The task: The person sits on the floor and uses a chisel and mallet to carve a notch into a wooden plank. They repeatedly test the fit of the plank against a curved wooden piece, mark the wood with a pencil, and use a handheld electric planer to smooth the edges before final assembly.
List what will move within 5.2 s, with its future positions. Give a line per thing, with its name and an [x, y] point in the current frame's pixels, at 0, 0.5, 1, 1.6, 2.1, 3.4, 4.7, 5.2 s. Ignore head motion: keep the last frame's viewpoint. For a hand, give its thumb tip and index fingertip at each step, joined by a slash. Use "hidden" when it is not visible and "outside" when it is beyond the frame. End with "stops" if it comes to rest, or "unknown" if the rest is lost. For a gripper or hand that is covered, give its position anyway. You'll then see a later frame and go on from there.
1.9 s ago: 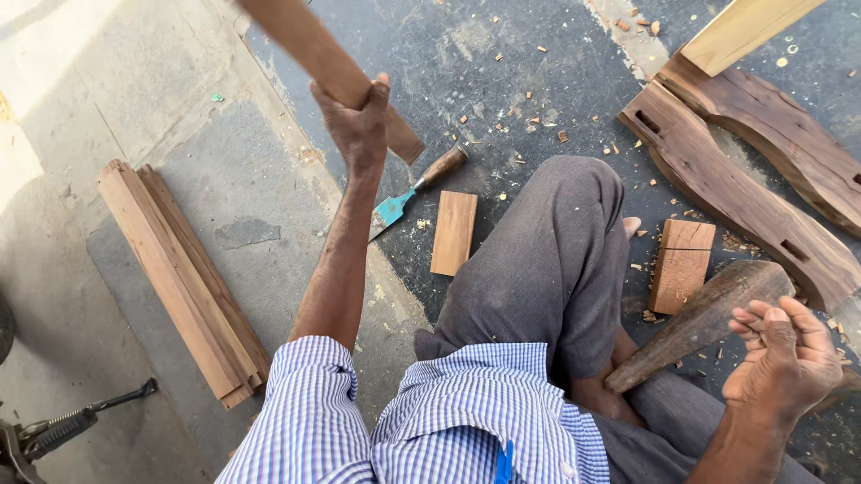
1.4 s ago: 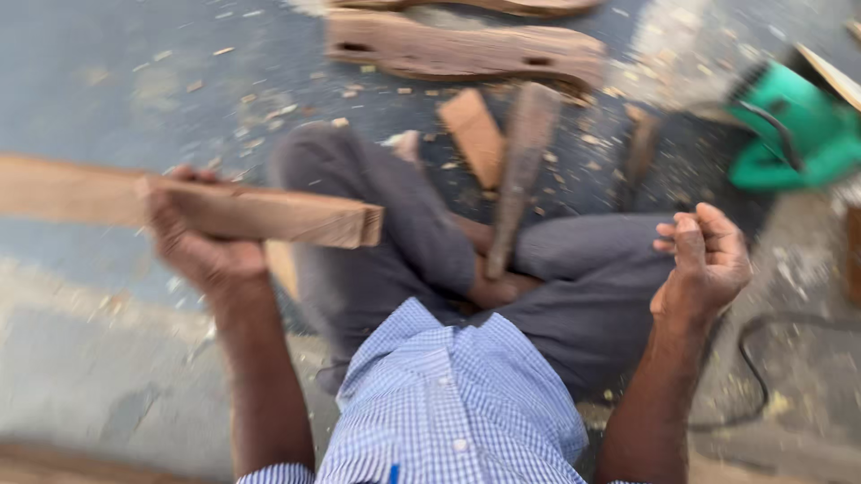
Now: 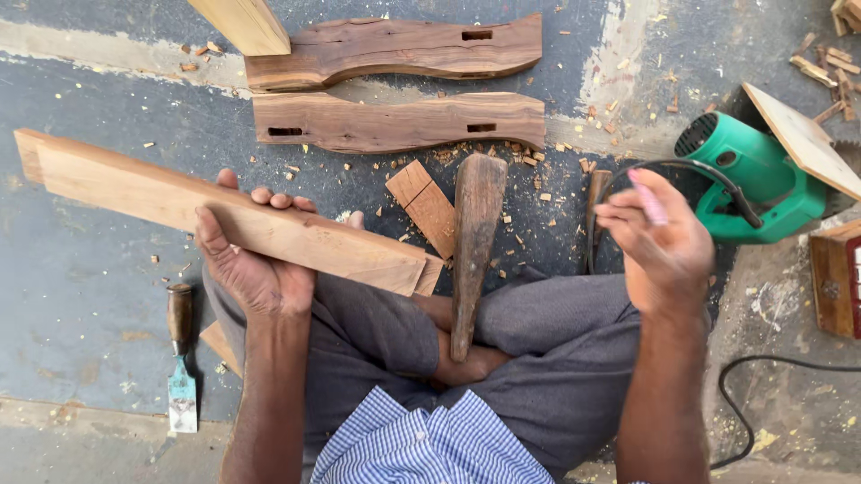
light wooden plank with tenon ends: [226, 215] [242, 192] [239, 195] [278, 334] [274, 332] [268, 328] stops
pink pencil with red end: [648, 202] [516, 136] [516, 136] [462, 254] [487, 271] [488, 269] [485, 287] [488, 293]
left hand: [195, 217]/[225, 176] [228, 193]/[252, 163] [220, 194]/[246, 162] [383, 373]/[387, 372] [419, 294]/[411, 261] [435, 265]/[423, 279] [421, 251]/[422, 258] [422, 248]/[423, 254]
right hand: [635, 227]/[643, 182] [503, 142]/[507, 131] [500, 132]/[500, 135] [451, 269]/[455, 249] [458, 283]/[472, 268] [457, 281]/[470, 264] [444, 275]/[444, 257] [446, 280]/[445, 264]

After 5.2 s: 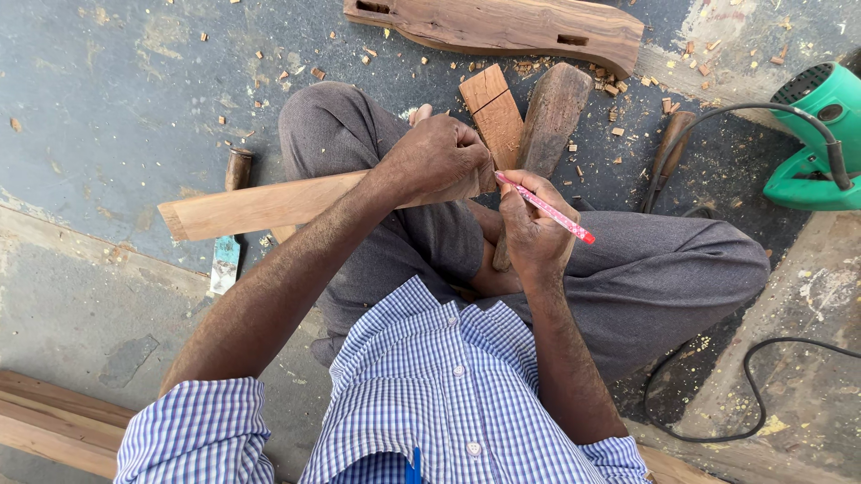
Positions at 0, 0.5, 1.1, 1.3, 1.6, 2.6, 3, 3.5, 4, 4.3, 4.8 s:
light wooden plank with tenon ends: [323, 199] [325, 198] [325, 195] [325, 195] [325, 195] [326, 197] [319, 200] [322, 199] [324, 199] [313, 205] [308, 213]
pink pencil with red end: [545, 207] [552, 208] [556, 221] [553, 224] [556, 224] [556, 206] [533, 221] [528, 223] [542, 221] [614, 119] [608, 65]
left hand: [486, 153]/[483, 163] [492, 150]/[480, 169] [496, 146]/[484, 162] [496, 145]/[480, 164] [499, 141]/[485, 163] [492, 150]/[487, 163] [478, 151]/[485, 159] [481, 152]/[484, 166] [484, 152]/[484, 164] [488, 175]/[468, 185] [427, 226]/[417, 170]
right hand: [505, 187]/[507, 172] [512, 188]/[514, 174] [516, 198]/[517, 185] [517, 199]/[517, 184] [518, 203]/[517, 189] [518, 180]/[517, 167] [504, 195]/[507, 174] [499, 195]/[501, 178] [509, 190]/[513, 176] [586, 104]/[583, 90] [582, 59]/[576, 51]

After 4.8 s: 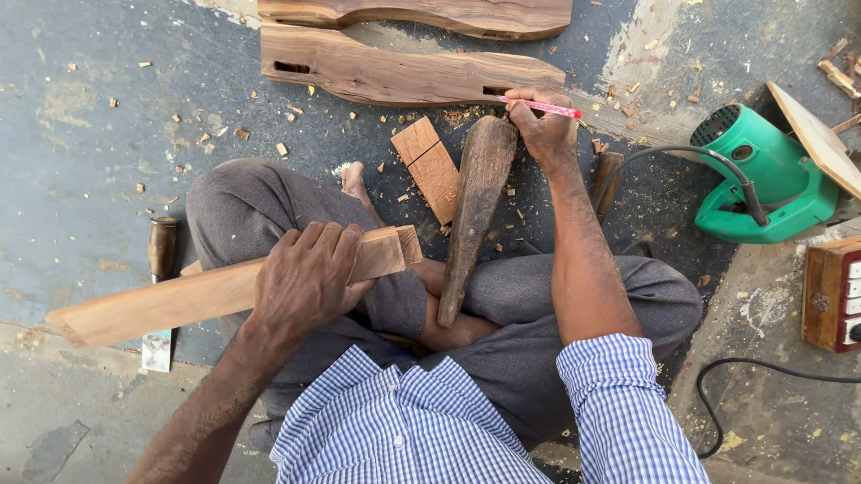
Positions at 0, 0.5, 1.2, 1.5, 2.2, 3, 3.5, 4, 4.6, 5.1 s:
light wooden plank with tenon ends: [235, 288] [233, 288] [117, 234] [239, 250] [228, 265] [394, 303] [280, 281] [237, 260] [238, 263] [242, 265]
pink pencil with red end: [540, 106] [540, 110] [405, 326] [419, 275] [584, 165] outside outside [529, 93] [425, 206] [431, 197]
left hand: [370, 284]/[352, 230] [369, 286]/[352, 235] outside [115, 252]/[116, 242] [384, 252]/[366, 194] [378, 295]/[372, 286] [373, 267]/[374, 253] [384, 249]/[367, 198] [383, 195]/[392, 209] [401, 200]/[390, 215]
right hand: [514, 102]/[508, 93] [508, 104]/[502, 96] [405, 328]/[374, 252] [387, 235]/[377, 225] [572, 152]/[608, 94] [532, 4]/[537, 4] [536, 10]/[536, 12] [516, 116]/[536, 109] [419, 220]/[432, 202] [426, 212]/[438, 195]

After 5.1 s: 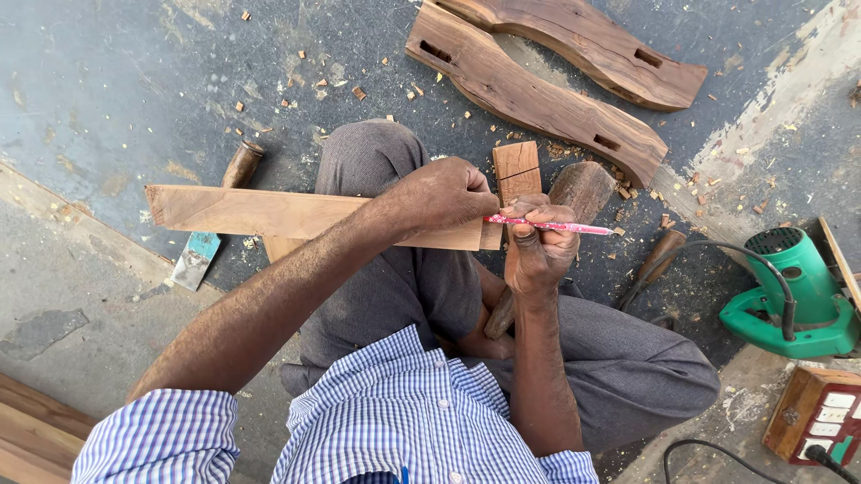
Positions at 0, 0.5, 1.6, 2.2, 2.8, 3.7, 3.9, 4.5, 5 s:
light wooden plank with tenon ends: [323, 218] [325, 216] [319, 211] [319, 211] [321, 210] [343, 75] [530, 189] [339, 240] [301, 244]
pink pencil with red end: [552, 225] [621, 227] [560, 238] [555, 256] [558, 244] [615, 255] [615, 255] [633, 283] [522, 286]
left hand: [494, 210]/[474, 219] [491, 201]/[475, 213] [495, 195]/[476, 202] [491, 195]/[472, 204] [490, 192]/[476, 197] [366, 149]/[326, 49] [542, 218]/[579, 151] [418, 260]/[447, 201] [387, 262]/[414, 210]
right hand: [518, 231]/[532, 218] [611, 238]/[657, 189] [516, 218]/[521, 202] [514, 231]/[517, 216] [514, 223]/[513, 210] [710, 357]/[716, 351] [688, 346]/[684, 339] [582, 263]/[579, 247] [481, 255]/[484, 241]

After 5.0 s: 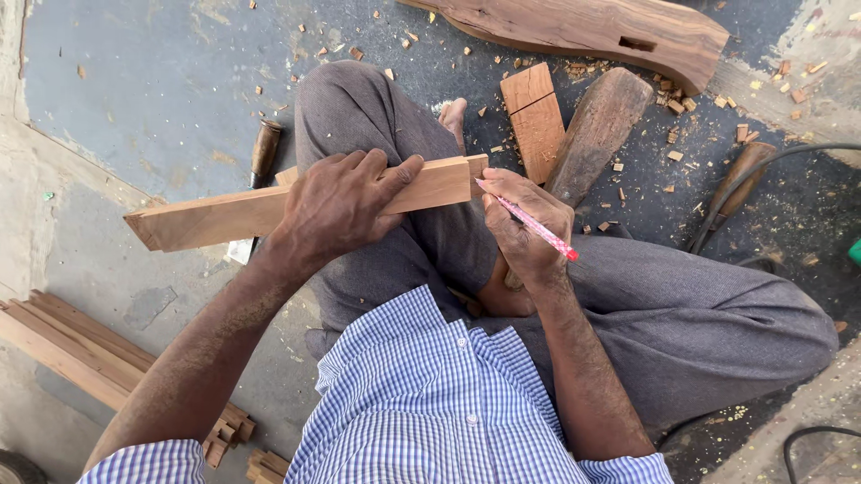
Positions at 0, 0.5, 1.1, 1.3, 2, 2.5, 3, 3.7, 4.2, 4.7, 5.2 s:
light wooden plank with tenon ends: [307, 204] [306, 207] [313, 208] [312, 212] [327, 223] [325, 220] [387, 148] outside outside outside outside
pink pencil with red end: [527, 221] [521, 219] [713, 84] outside outside outside [632, 152] [622, 151] stops
left hand: [398, 219]/[415, 160] [403, 220]/[417, 159] [397, 222]/[415, 162] [394, 232]/[416, 168] [397, 258]/[424, 185] [400, 250]/[425, 178] [462, 172]/[460, 86] outside outside outside outside
right hand: [488, 197]/[489, 181] [487, 190]/[489, 175] [678, 55]/[670, 48] outside outside outside [606, 157]/[636, 156] [773, 230]/[817, 229] [726, 248]/[750, 251] [714, 246]/[734, 249] [737, 241]/[766, 243]

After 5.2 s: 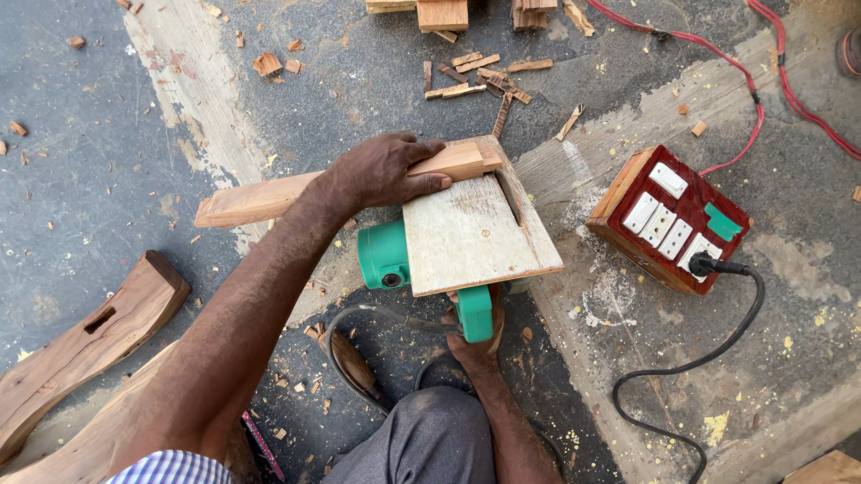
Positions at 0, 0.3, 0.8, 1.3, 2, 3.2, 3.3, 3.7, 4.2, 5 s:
light wooden plank with tenon ends: [347, 184] [345, 188] [344, 194] [341, 203] [340, 203] [222, 211] [188, 181] [186, 197] [272, 168] [345, 175]
left hand: [451, 184]/[438, 144] [450, 186]/[438, 147] [450, 191]/[436, 151] [448, 200]/[433, 159] [446, 201]/[433, 162] [250, 94]/[201, 64] [124, 103]/[45, 105] [252, 196]/[180, 134] [345, 146]/[334, 106] [450, 174]/[445, 135]
right hand: [446, 310]/[456, 297] [444, 309]/[452, 295] [438, 310]/[447, 296] [436, 306]/[447, 288] [436, 310]/[446, 290] [442, 297]/[453, 267] [442, 293]/[452, 271] [447, 293]/[459, 280] [445, 302]/[455, 274] [444, 304]/[456, 285]

